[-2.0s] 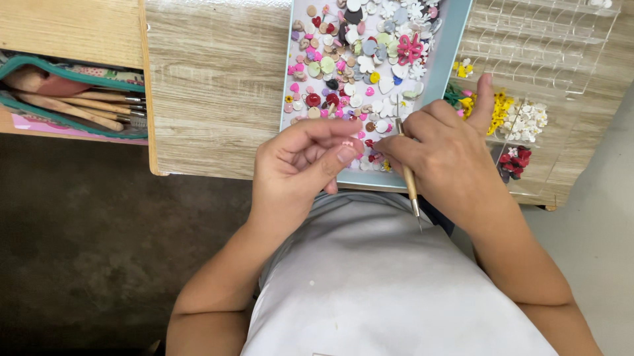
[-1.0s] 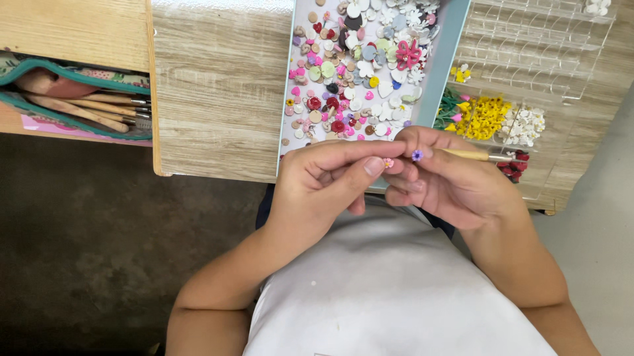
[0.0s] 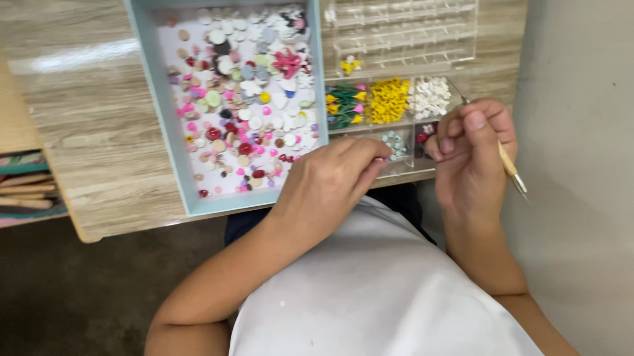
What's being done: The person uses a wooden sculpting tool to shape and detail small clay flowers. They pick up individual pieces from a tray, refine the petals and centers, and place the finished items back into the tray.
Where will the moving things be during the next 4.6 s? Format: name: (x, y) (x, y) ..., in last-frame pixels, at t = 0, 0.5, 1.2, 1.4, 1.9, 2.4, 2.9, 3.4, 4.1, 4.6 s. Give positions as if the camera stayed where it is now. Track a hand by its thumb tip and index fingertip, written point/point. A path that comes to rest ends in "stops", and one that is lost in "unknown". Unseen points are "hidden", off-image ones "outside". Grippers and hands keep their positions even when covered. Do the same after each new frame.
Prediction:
wooden sculpting tool with metal tips: (496, 147) (504, 150) (291, 192) (277, 185) (271, 180) (292, 189) (289, 188) (284, 185) (261, 187) (278, 153)
tiny purple clay flower: hidden hidden hidden hidden (227, 179) (236, 192) (235, 191) (228, 185) (173, 194) (184, 196)
left hand: (382, 162)/(386, 157) (343, 156)/(359, 142) (166, 168)/(168, 156) (165, 168)/(169, 157) (181, 179)/(179, 166) (221, 196)/(220, 190) (221, 192)/(222, 190) (206, 191)/(216, 181) (165, 194)/(164, 189) (174, 189)/(173, 190)
right hand: (470, 114)/(469, 117) (477, 117)/(475, 119) (262, 176)/(256, 174) (251, 167)/(248, 164) (229, 177)/(233, 170) (252, 189)/(250, 175) (243, 198)/(247, 178) (240, 189)/(243, 170) (243, 180)/(239, 176) (242, 167)/(240, 168)

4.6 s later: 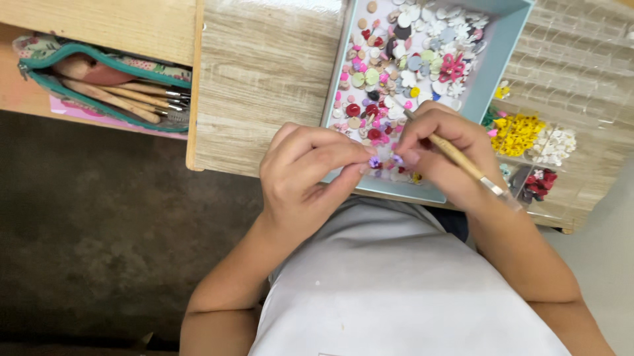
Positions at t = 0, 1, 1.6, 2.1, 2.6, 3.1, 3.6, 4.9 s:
wooden sculpting tool with metal tips: (452, 152) (476, 160) (578, 214) (538, 209) (414, 153) (414, 151) (471, 165) (501, 185)
tiny purple clay flower: (374, 163) (434, 176) hidden hidden hidden hidden hidden hidden
tiny purple clay flower: (397, 159) (443, 173) hidden hidden hidden hidden hidden hidden
tiny purple clay flower: hidden hidden hidden hidden hidden hidden (365, 153) (423, 156)
tiny purple clay flower: hidden hidden hidden hidden hidden hidden (424, 140) (446, 166)
left hand: (363, 153)/(369, 154) (421, 170)/(427, 164) (518, 194)/(509, 200) (425, 144)/(431, 132) (370, 134)/(375, 146) (371, 130)/(378, 136) (350, 155)/(345, 158) (420, 151)/(426, 150)
right hand: (400, 152)/(402, 153) (444, 171)/(437, 172) (536, 189)/(544, 186) (495, 175)/(499, 172) (400, 122)/(401, 127) (394, 122)/(401, 129) (431, 137)/(435, 145) (440, 172)/(472, 183)

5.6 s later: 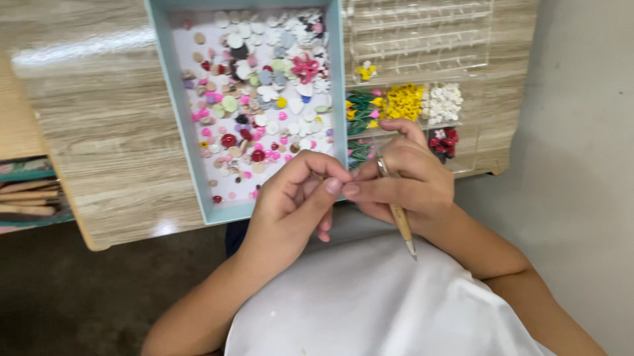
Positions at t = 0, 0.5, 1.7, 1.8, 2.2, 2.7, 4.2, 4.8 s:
wooden sculpting tool with metal tips: (394, 204) (453, 195) (284, 182) (293, 181) (331, 150) (337, 161) hidden (475, 182)
tiny pink clay flower: hidden hidden hidden hidden (283, 150) (292, 164) (306, 173) hidden
tiny pink clay flower: hidden hidden hidden hidden (303, 153) (300, 168) (312, 168) hidden
left hand: (337, 181)/(345, 180) (378, 162)/(387, 150) (207, 180)/(207, 176) (206, 181)/(207, 178) (261, 184)/(248, 152) (271, 179)/(269, 162) (288, 184)/(283, 172) (430, 167)/(404, 183)
right hand: (350, 197)/(348, 190) (418, 170)/(426, 167) (262, 151)/(269, 162) (251, 169)/(262, 168) (300, 142)/(290, 155) (309, 149)/(305, 171) (322, 163)/(323, 170) (436, 171)/(449, 166)

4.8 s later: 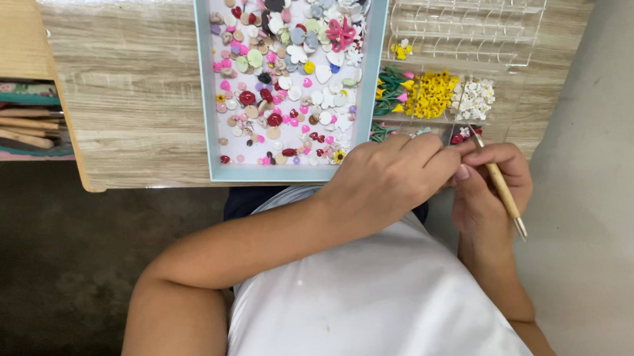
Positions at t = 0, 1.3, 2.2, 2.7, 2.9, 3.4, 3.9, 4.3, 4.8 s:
wooden sculpting tool with metal tips: (499, 183) (447, 190) (410, 170) (388, 154) (389, 143) (412, 145) (353, 169) (335, 171) (398, 152)
left hand: (462, 156)/(430, 169) (308, 149)/(315, 156) (335, 137)/(328, 138) (332, 120)/(334, 111) (322, 131)/(308, 106) (303, 130)/(309, 129) (273, 105)/(276, 106) (273, 131)/(284, 140) (277, 131)/(290, 135)
right hand: (460, 166)/(473, 163) (410, 163)/(411, 165) (364, 151)/(370, 129) (342, 134)/(350, 109) (348, 116)/(356, 97) (378, 107)/(379, 89) (337, 130)/(331, 150) (329, 143)/(330, 155) (331, 149)/(334, 142)

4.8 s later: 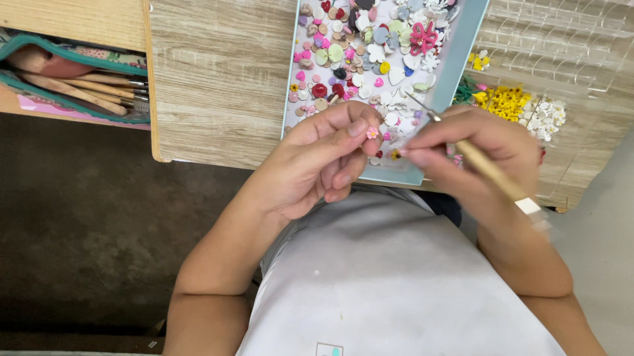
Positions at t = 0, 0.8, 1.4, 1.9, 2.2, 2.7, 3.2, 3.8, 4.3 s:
wooden sculpting tool with metal tips: (480, 162) (487, 161) (423, 176) (407, 171) (440, 174) (463, 182) (500, 172) (404, 168) (385, 166)
tiny pink clay flower: (371, 133) (402, 148) (385, 140) (371, 133) (363, 129) (368, 136) (346, 134) (315, 121) (311, 123)
tiny pink clay flower: (403, 151) (414, 156) (394, 140) (378, 128) (368, 121) (381, 123) (361, 121) (325, 106) (321, 110)
left hand: (364, 127)/(372, 132) (398, 137)/(410, 139) (334, 82)/(338, 113) (319, 83)/(333, 101) (351, 91)/(401, 87) (379, 114)/(412, 78) (355, 96)/(385, 79) (319, 79)/(347, 47) (317, 83)/(345, 49)
right hand: (406, 151)/(413, 144) (427, 152)/(428, 142) (420, 139)/(415, 159) (393, 154)/(395, 160) (409, 133)/(394, 127) (419, 142)/(425, 142) (467, 155)/(468, 119) (385, 131)/(388, 154) (352, 140)/(374, 145)

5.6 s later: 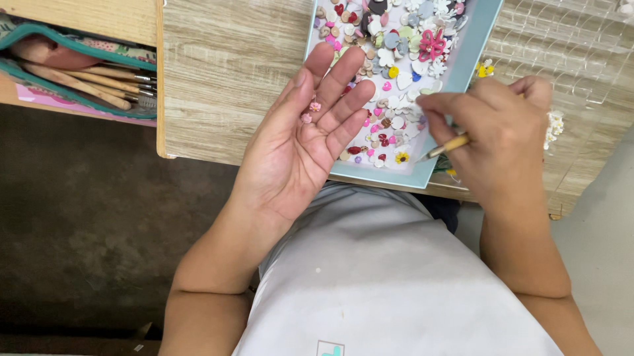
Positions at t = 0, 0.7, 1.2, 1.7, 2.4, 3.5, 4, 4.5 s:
wooden sculpting tool with metal tips: (469, 136) (403, 144) (512, 148) (516, 142) (600, 159) outside outside (438, 197)
tiny pink clay flower: (306, 118) (319, 119) (360, 122) hidden hidden hidden hidden hidden
tiny pink clay flower: (315, 106) (323, 107) (365, 101) hidden hidden hidden hidden hidden
left hand: (307, 80)/(333, 50) (320, 79)/(347, 56) (356, 82)/(389, 75) (427, 119)/(449, 100) (431, 121)/(449, 101) (550, 145)/(564, 152) (563, 159)/(570, 140) (396, 174)/(379, 94)
right hand: (428, 103)/(423, 102) (386, 130)/(392, 129) (435, 141)/(444, 127) (452, 127)/(453, 126) (562, 126)/(528, 130) outside outside (426, 200)/(407, 179)

